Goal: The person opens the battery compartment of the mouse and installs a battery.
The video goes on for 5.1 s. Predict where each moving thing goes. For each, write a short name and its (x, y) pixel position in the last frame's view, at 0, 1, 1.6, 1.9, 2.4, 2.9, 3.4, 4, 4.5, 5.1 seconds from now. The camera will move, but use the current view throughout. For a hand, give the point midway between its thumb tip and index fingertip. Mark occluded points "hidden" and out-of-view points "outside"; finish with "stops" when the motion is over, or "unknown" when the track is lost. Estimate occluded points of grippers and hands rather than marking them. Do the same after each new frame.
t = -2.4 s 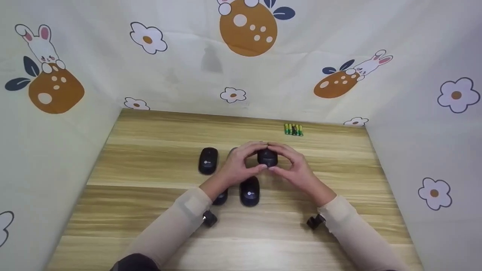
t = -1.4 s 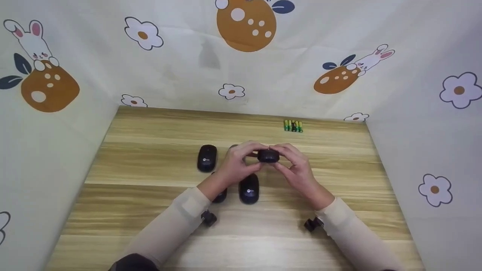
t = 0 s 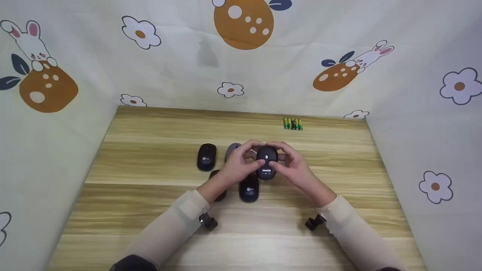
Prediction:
black battery cover: (267, 151) (267, 151) (267, 149) (269, 146) (276, 139) (289, 136) (297, 135) stops
right hand: (265, 156) (265, 156) (266, 152) (267, 151) (274, 145) (288, 139) (295, 138) stops

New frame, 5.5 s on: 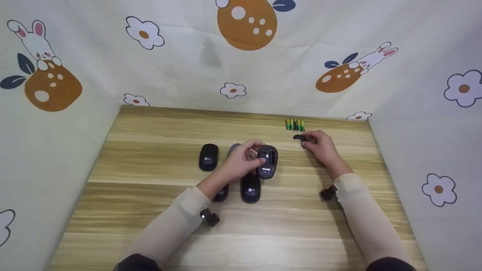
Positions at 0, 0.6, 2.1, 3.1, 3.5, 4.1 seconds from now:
right hand: (300, 141) (300, 140) (299, 126) stops

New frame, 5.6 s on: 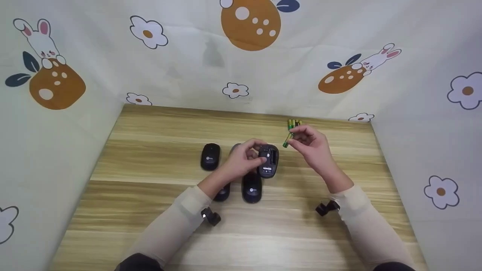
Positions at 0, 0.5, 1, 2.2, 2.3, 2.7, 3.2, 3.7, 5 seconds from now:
green and yellow battery: (288, 140) (282, 145) (277, 152) (275, 157) (276, 157) (277, 157) (277, 157) (278, 157) (278, 152)
right hand: (286, 139) (281, 144) (275, 149) (272, 154) (272, 154) (273, 154) (274, 154) (275, 152) (272, 160)

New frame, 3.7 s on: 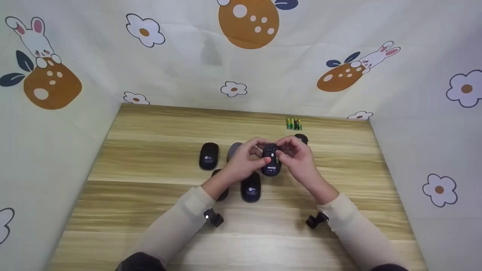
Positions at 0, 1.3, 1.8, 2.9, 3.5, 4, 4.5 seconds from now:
black wireless mouse: (271, 160) (273, 156) (278, 153) (287, 142) stops
green and yellow battery: (277, 156) (277, 151) (282, 148) (291, 137) stops
left hand: (268, 153) (268, 150) (271, 154) (284, 143) stops
right hand: (274, 151) (271, 159) (275, 156) (285, 144) stops

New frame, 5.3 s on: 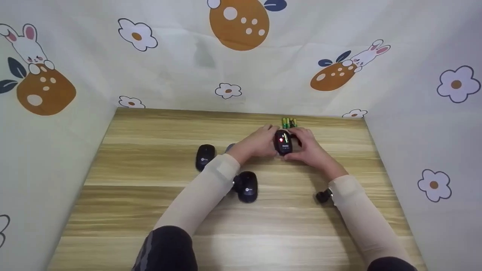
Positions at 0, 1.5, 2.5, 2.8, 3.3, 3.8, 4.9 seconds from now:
black mouse with white logo: (248, 187) (248, 187) (249, 188) (251, 184) (255, 175) (256, 172) (259, 169)
left hand: (275, 142) (244, 187) (244, 189) (247, 185) (251, 178) (253, 175) (255, 171)
right hand: (283, 146) (254, 185) (247, 190) (249, 186) (253, 177) (256, 174) (259, 171)

